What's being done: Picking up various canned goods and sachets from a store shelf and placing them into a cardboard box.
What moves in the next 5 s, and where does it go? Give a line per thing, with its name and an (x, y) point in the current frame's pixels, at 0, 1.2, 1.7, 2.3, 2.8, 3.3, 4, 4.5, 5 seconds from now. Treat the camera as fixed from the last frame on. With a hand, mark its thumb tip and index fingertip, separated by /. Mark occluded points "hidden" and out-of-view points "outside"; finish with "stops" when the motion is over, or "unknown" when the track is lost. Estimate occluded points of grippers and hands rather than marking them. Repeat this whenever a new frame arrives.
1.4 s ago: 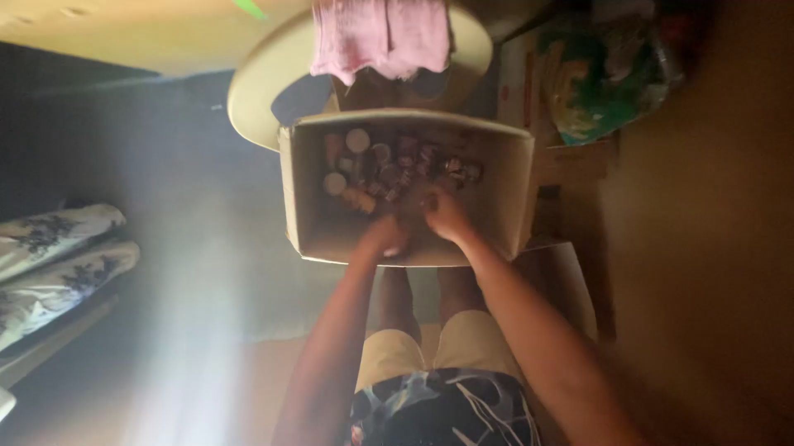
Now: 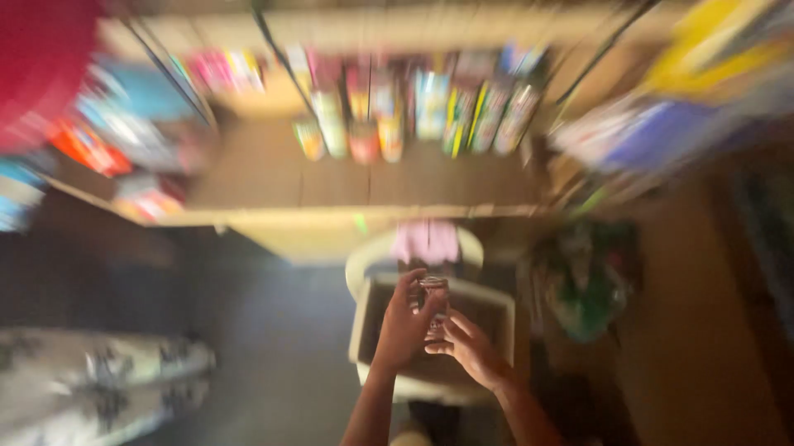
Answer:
red Young's Town sardine can: (432, 301) hidden hidden hidden outside stops

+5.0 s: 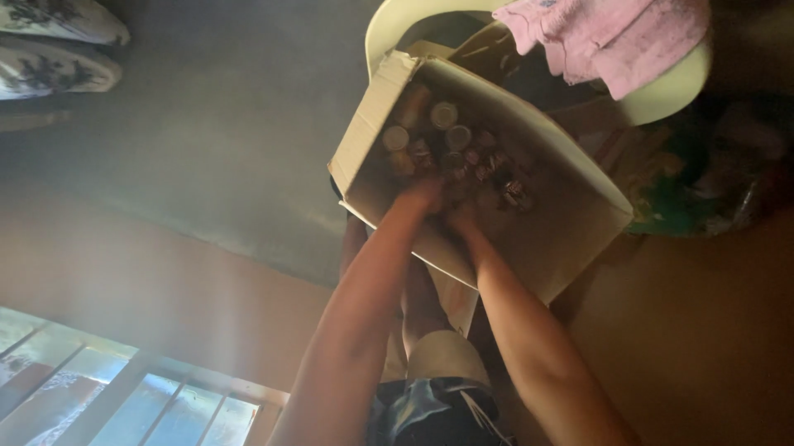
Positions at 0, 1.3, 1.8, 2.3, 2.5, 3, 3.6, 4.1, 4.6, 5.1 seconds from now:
left hand: (446, 198)/(446, 184) (494, 284)/(459, 215) unknown
right hand: (436, 198)/(446, 184) (464, 329)/(507, 230) unknown

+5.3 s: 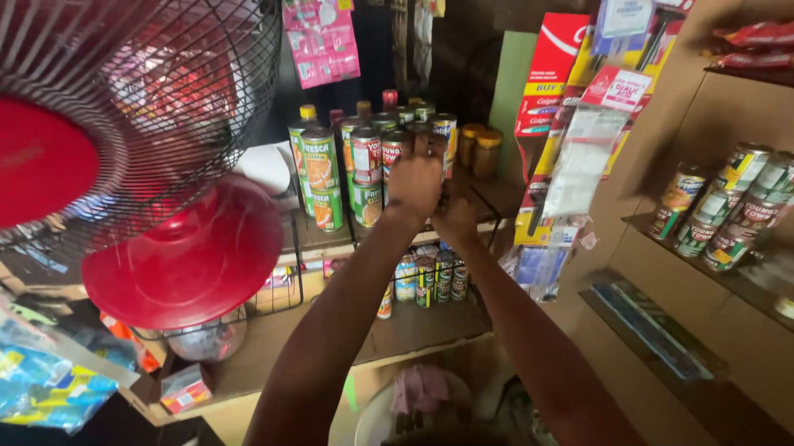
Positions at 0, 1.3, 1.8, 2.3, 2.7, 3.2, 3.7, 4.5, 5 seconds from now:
red Young's Town sardine can: (424, 146) hidden hidden hidden hidden (437, 170) stops
red Young's Town sardine can: hidden hidden hidden outside (467, 436) (482, 243) (514, 217) (501, 247) (548, 199)
left hand: (429, 171)/(435, 144) outside outside outside outside/(460, 437) (509, 272)/(467, 212) (532, 222)/(492, 169) (532, 299)/(515, 205) (579, 231)/(572, 185)
right hand: (424, 197)/(437, 187) outside outside outside (466, 427)/(465, 411) (492, 298)/(493, 255) (502, 284)/(550, 223) (483, 306)/(537, 251) (528, 239)/(555, 200)

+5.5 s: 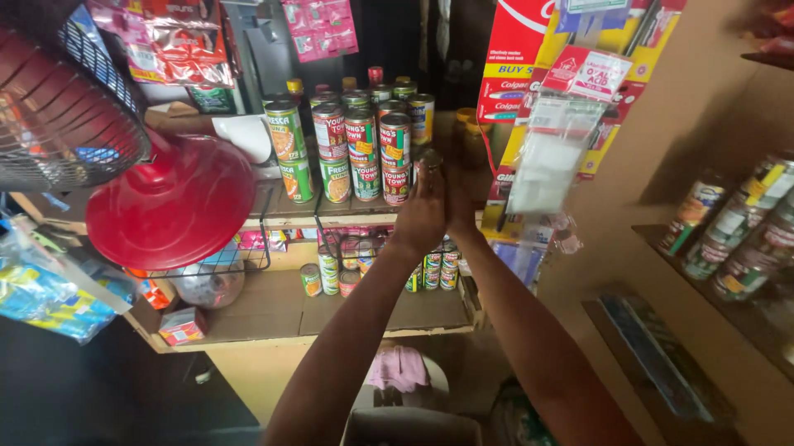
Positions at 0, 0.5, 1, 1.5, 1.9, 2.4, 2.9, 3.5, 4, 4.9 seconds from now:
red Young's Town sardine can: (428, 171) (429, 169) (438, 194) stops
red Young's Town sardine can: hidden hidden hidden hidden hidden hidden (418, 432) (394, 421) (388, 265) (394, 249)
left hand: (439, 208)/(436, 169) (438, 193)/(439, 163) (444, 200)/(441, 173) (407, 312)/(405, 297) outside (432, 440)/(433, 439) (416, 431)/(422, 434) (394, 407)/(391, 406) (396, 274)/(384, 235) (346, 226)/(400, 199)
right hand: (433, 177)/(435, 157) (430, 183)/(437, 162) (430, 185)/(437, 166) (407, 319)/(410, 300) (408, 444)/(410, 437) (434, 429)/(442, 409) (423, 428)/(432, 422) (398, 438)/(407, 421) (390, 315)/(412, 290) (388, 323)/(349, 301)

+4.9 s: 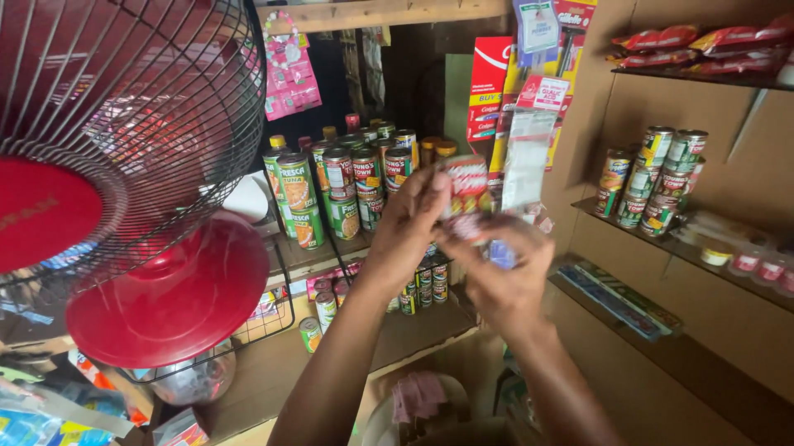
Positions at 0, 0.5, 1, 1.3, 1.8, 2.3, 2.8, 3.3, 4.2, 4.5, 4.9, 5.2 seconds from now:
red Young's Town sardine can: (464, 195) (493, 211) (500, 202) (486, 213) (478, 190) (424, 152) (413, 154) hidden hidden hidden hidden hidden
left hand: (435, 182)/(448, 167) (505, 245)/(502, 181) (491, 200)/(482, 161) (500, 212)/(487, 175) (495, 205)/(486, 154) (437, 157)/(436, 131) (422, 167)/(416, 134) (460, 195)/(453, 178) outside (453, 422)/(461, 426) (441, 439)/(452, 433) (458, 425)/(453, 423)
right hand: (466, 254)/(445, 238) (477, 253)/(516, 227) (482, 243)/(534, 207) (478, 260)/(516, 230) (475, 216)/(491, 171) (432, 166)/(439, 134) (420, 172)/(425, 150) (453, 217)/(468, 183) (463, 444)/(454, 422) (446, 415)/(440, 402) (453, 438)/(455, 434) (476, 444)/(476, 433)

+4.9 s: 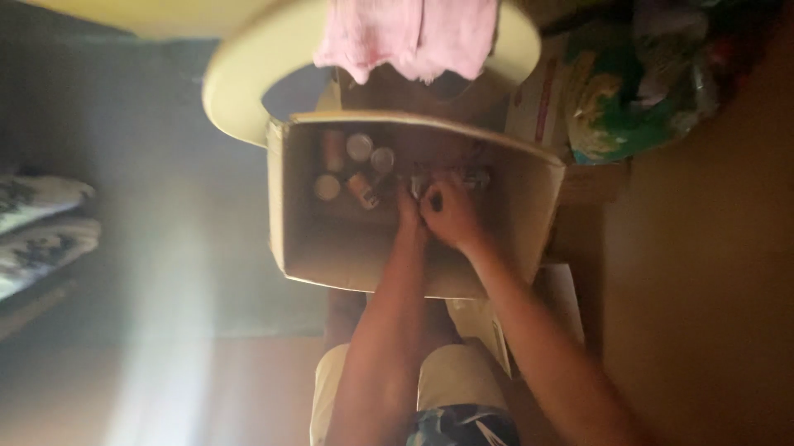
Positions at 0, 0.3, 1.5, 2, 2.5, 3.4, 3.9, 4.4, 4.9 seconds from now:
red Young's Town sardine can: (419, 188) (425, 261) hidden hidden hidden hidden hidden hidden hidden
left hand: (405, 177)/(428, 171) (439, 257)/(429, 235) unknown
right hand: (424, 200)/(431, 194) (457, 294)/(467, 260) unknown

